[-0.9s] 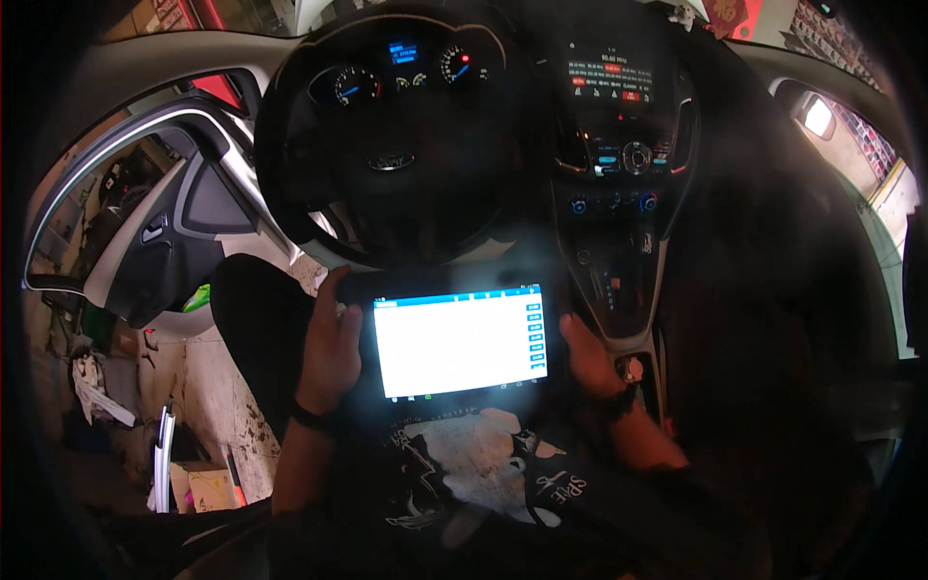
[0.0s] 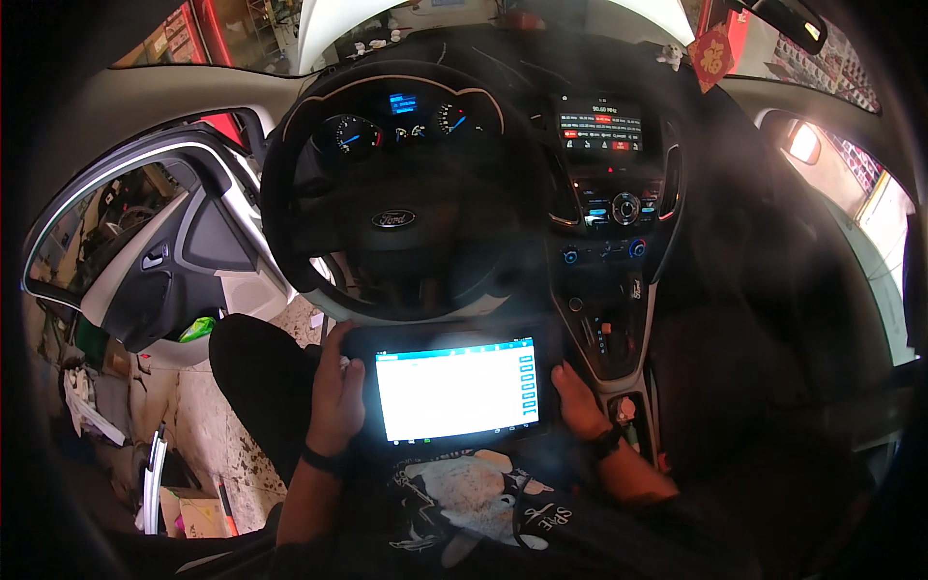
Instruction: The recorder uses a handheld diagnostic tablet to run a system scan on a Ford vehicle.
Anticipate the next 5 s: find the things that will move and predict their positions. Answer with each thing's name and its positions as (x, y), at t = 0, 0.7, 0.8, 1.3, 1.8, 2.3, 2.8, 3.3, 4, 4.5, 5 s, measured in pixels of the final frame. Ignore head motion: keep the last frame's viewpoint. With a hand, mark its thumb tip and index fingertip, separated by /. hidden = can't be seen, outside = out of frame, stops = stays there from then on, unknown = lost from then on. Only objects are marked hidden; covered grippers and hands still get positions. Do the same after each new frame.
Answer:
right hand: (550, 368)/(555, 360) (556, 368)/(549, 360) (555, 369)/(549, 360) (558, 369)/(562, 361) (556, 373)/(553, 357) (557, 371)/(554, 357) (560, 371)/(556, 356) (655, 391)/(657, 387) (663, 408)/(665, 396) stops

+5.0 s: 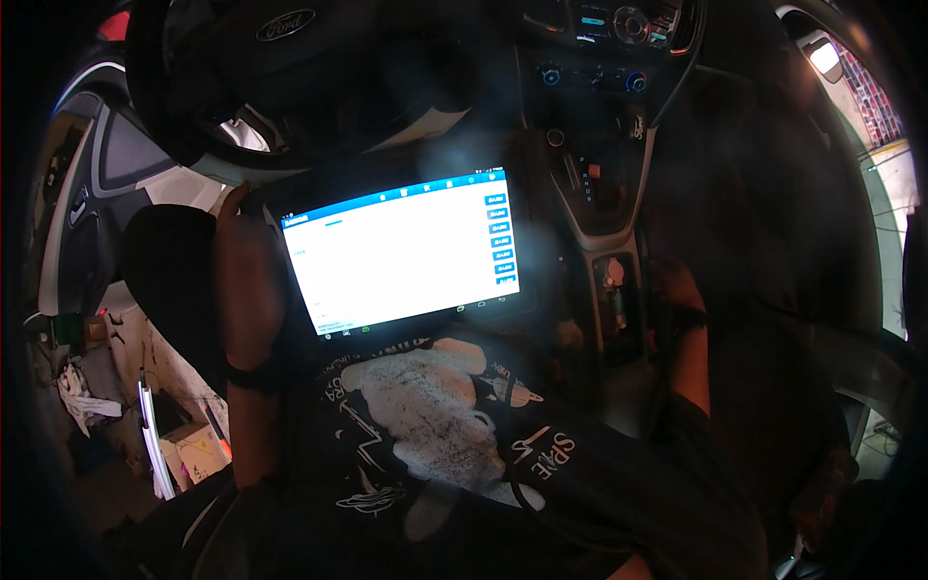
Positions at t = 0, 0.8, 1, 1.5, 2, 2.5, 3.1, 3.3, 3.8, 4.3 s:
right hand: (651, 282)/(649, 263) (651, 264)/(649, 263) (652, 273)/(653, 258) (649, 264)/(649, 262) stops

